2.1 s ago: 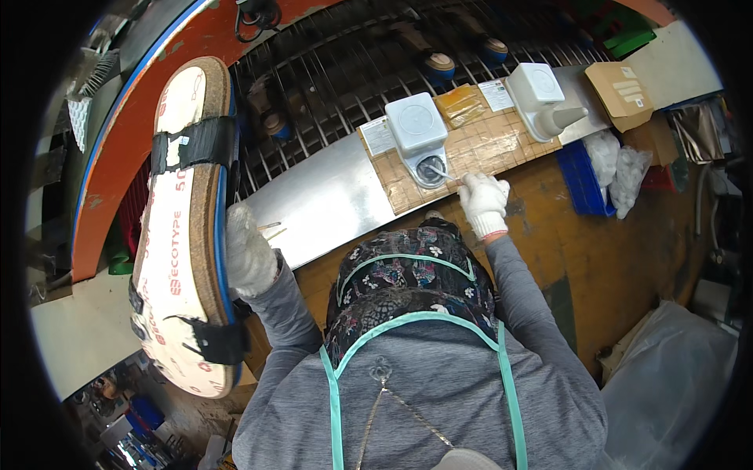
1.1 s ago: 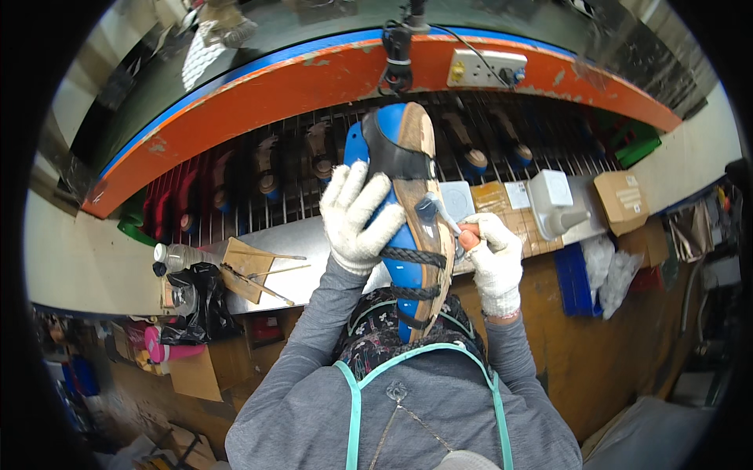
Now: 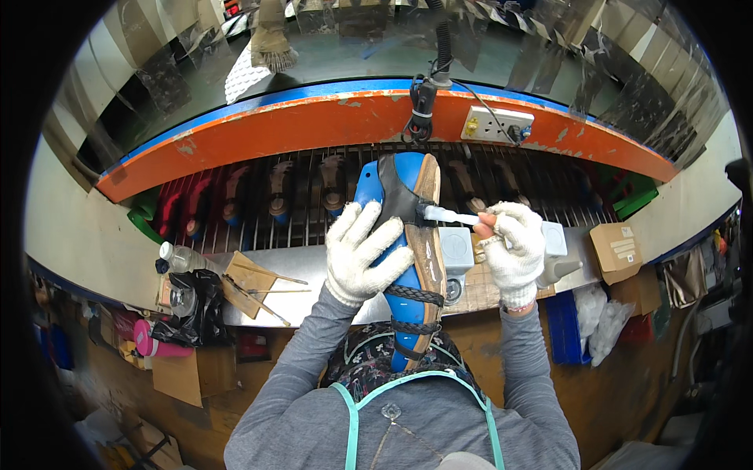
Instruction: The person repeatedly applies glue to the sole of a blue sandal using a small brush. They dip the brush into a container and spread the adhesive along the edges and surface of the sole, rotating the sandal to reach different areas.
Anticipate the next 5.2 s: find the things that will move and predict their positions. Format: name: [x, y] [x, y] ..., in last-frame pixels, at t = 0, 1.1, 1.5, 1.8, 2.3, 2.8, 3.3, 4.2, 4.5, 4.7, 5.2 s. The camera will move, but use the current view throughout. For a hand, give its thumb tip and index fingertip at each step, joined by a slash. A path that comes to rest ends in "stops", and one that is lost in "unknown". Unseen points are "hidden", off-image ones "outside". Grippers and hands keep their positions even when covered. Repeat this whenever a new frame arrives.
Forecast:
blue sandal with black straps: [408, 256] [417, 249] [408, 245] [396, 244] [384, 244] [369, 239] [365, 240] [372, 241] [377, 236] stops
small white glue brush: [452, 216] [470, 227] [456, 238] [448, 256] [446, 260] [433, 253] [428, 279] [431, 256] [438, 287] [440, 279] [436, 257]
left hand: [397, 259]/[409, 255] [403, 250]/[421, 247] [396, 245]/[411, 243] [387, 245]/[399, 242] [377, 241]/[380, 233] [370, 241]/[357, 231] [370, 240]/[359, 230] [369, 234]/[354, 211] [370, 233]/[360, 209] stops
right hand: [475, 232]/[482, 218] [498, 248]/[508, 235] [487, 251]/[492, 240] [480, 269]/[484, 256] [467, 265]/[466, 256] [453, 275]/[451, 273] [447, 299]/[451, 292] [449, 280]/[448, 276] [456, 307]/[454, 303] [455, 298]/[456, 296] [455, 275]/[458, 270]

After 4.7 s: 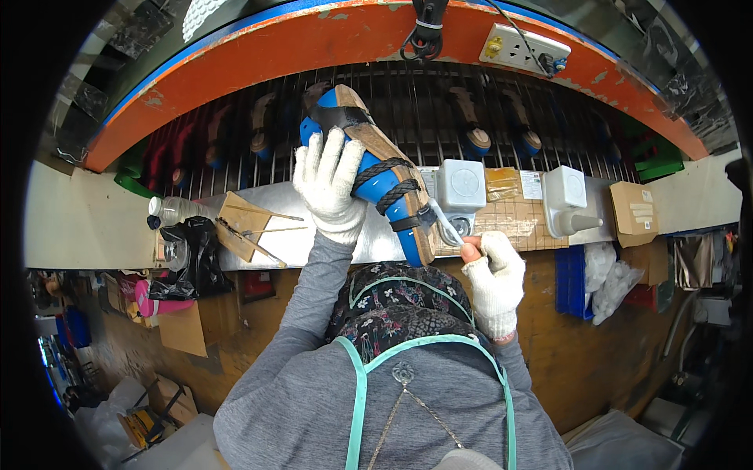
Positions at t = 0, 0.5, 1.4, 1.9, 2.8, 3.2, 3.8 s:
blue sandal with black straps: [376, 174] [374, 171] [402, 180] [429, 183] [455, 218] [389, 210] [318, 216]
small white glue brush: [446, 223] [442, 197] [445, 189] [457, 168] [464, 141] [480, 232] [466, 237]
left hand: [366, 167]/[360, 141] [365, 166]/[357, 139] [400, 193]/[380, 154] [435, 243]/[433, 195] [445, 279]/[465, 237] [374, 218]/[389, 184] [286, 209]/[339, 193]
right hand: [462, 248]/[464, 245] [464, 220]/[467, 215] [466, 213]/[469, 203] [474, 187]/[476, 179] [486, 159]/[486, 154] [497, 247]/[498, 248] [478, 251]/[481, 252]

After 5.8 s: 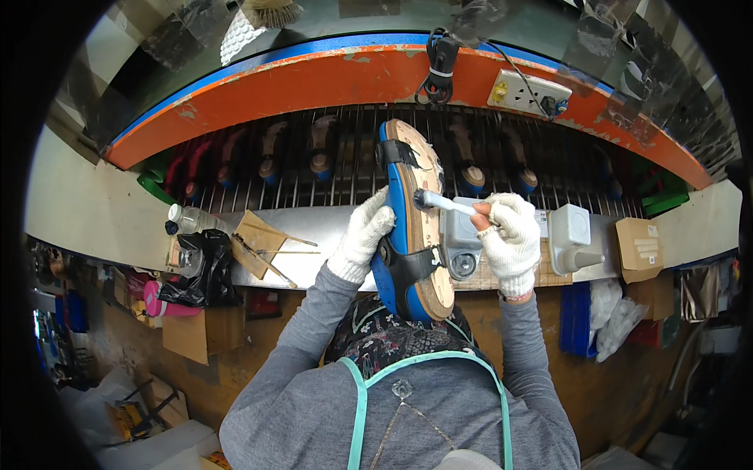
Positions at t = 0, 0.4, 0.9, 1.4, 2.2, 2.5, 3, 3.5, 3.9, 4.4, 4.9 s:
blue sandal with black straps: [412, 221] [407, 206] [404, 201] [393, 216] [384, 226] [391, 227] [412, 251] [433, 282] [432, 285] [402, 216] [404, 225]
small white glue brush: [447, 203] [445, 224] [453, 253] [453, 257] [437, 246] [441, 253] [450, 245] [443, 254] [449, 256] [435, 273] [438, 260]
left hand: [389, 213]/[400, 185] [383, 192]/[399, 171] [376, 183]/[396, 167] [372, 195]/[383, 184] [368, 203]/[372, 190] [371, 192]/[392, 195] [449, 260]/[458, 219] [442, 279]/[451, 250] [440, 275]/[471, 280] [370, 195]/[407, 191] [384, 216]/[398, 191]
right hand: [472, 220]/[477, 210] [468, 239]/[474, 229] [474, 256]/[482, 246] [470, 268]/[470, 261] [461, 256]/[464, 246] [462, 262]/[462, 251] [469, 248]/[470, 235] [465, 247]/[464, 232] [476, 246]/[474, 232] [460, 276]/[462, 268] [458, 268]/[463, 258]

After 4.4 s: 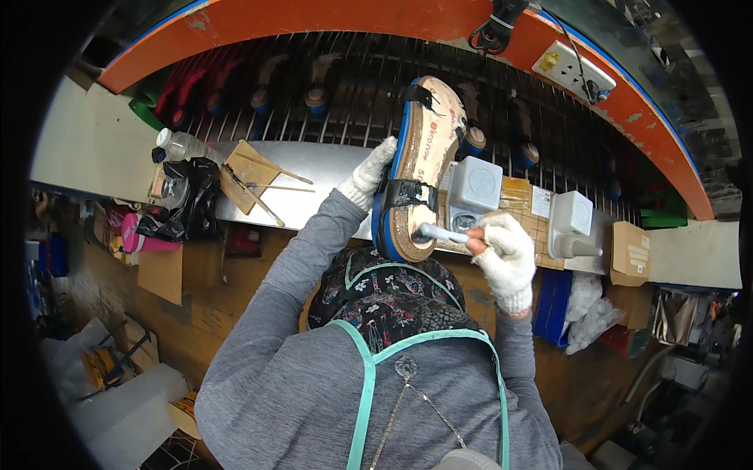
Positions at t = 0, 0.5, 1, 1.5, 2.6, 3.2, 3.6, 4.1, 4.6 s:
blue sandal with black straps: [416, 167] [418, 175] [426, 173] [422, 163] [397, 117] [402, 90] stops
blue sandal with black straps: [472, 125] [472, 125] [472, 125] [472, 125] [472, 125] [475, 127] [413, 169] [321, 110] [240, 138]
small white glue brush: [444, 234] [449, 221] [453, 192] [464, 142] hidden hidden [453, 140] [473, 246] [467, 235]
left hand: [387, 139]/[423, 143] [399, 164]/[414, 142] [388, 157]/[421, 147] [371, 152]/[410, 162] [379, 133]/[396, 143] [398, 140]/[414, 159] [389, 170]/[421, 172] [300, 156]/[314, 97] [275, 144]/[256, 121]
right hand: [470, 241]/[473, 233] [468, 232]/[476, 223] [478, 208]/[484, 206] [487, 172]/[495, 171] [488, 145]/[492, 148] [463, 125]/[468, 124] [452, 174]/[458, 175] [479, 263]/[482, 265] [473, 252]/[476, 252]

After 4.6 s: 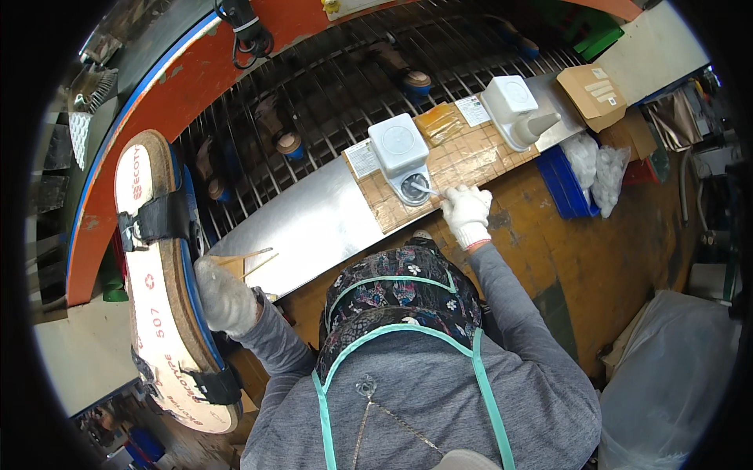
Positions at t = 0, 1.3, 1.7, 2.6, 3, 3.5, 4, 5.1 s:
blue sandal with black straps: [174, 282] [306, 203] [285, 211] [287, 196] [298, 198] [281, 196] [282, 197] [282, 187]
small white glue brush: [428, 190] [369, 131] [341, 91] [360, 147] [352, 131] [350, 157] [362, 193] [390, 208]
left hand: [195, 268]/[171, 265] [326, 186]/[324, 183] [317, 193]/[314, 189] [304, 186]/[304, 180] [308, 191]/[315, 183] [291, 188]/[291, 177] [287, 191]/[275, 180] [299, 181]/[280, 172]
right hand: [443, 201]/[447, 198] [402, 151]/[403, 139] [383, 109]/[387, 92] [408, 147]/[406, 132] [407, 141]/[407, 123] [400, 153]/[400, 137] [403, 188]/[402, 175] [416, 228]/[415, 221]

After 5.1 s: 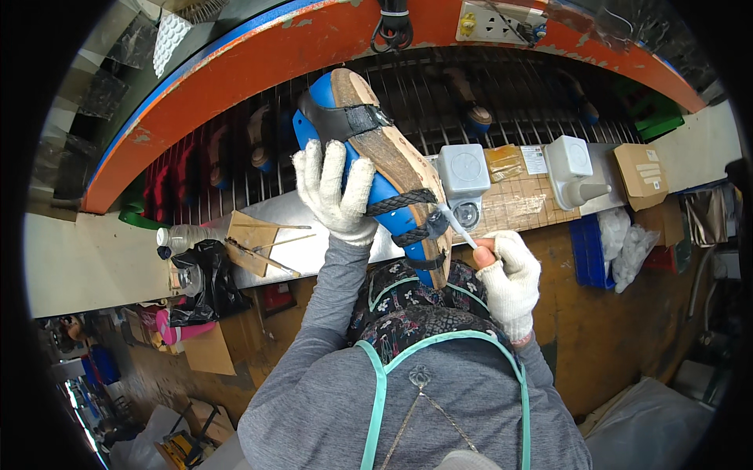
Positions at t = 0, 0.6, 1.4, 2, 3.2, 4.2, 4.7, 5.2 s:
blue sandal with black straps: [381, 176] [368, 177] [382, 182] [376, 179] [379, 185] [432, 180] [446, 186] [446, 181]
small white glue brush: [456, 228] [440, 196] [444, 217] [445, 213] [450, 206] [465, 172] [473, 151] [473, 159]
left hand: [381, 175]/[372, 160] [368, 175]/[360, 162] [376, 175]/[361, 148] [368, 173]/[356, 146] [364, 181]/[359, 151] [438, 228]/[417, 181] [448, 237]/[430, 188] [463, 247]/[459, 193]
right hand: [474, 253]/[474, 246] [469, 215]/[475, 205] [465, 242]/[467, 241] [468, 232]/[472, 222] [474, 230]/[480, 222] [484, 187]/[488, 176] [497, 170]/[500, 161] [497, 173]/[499, 162]

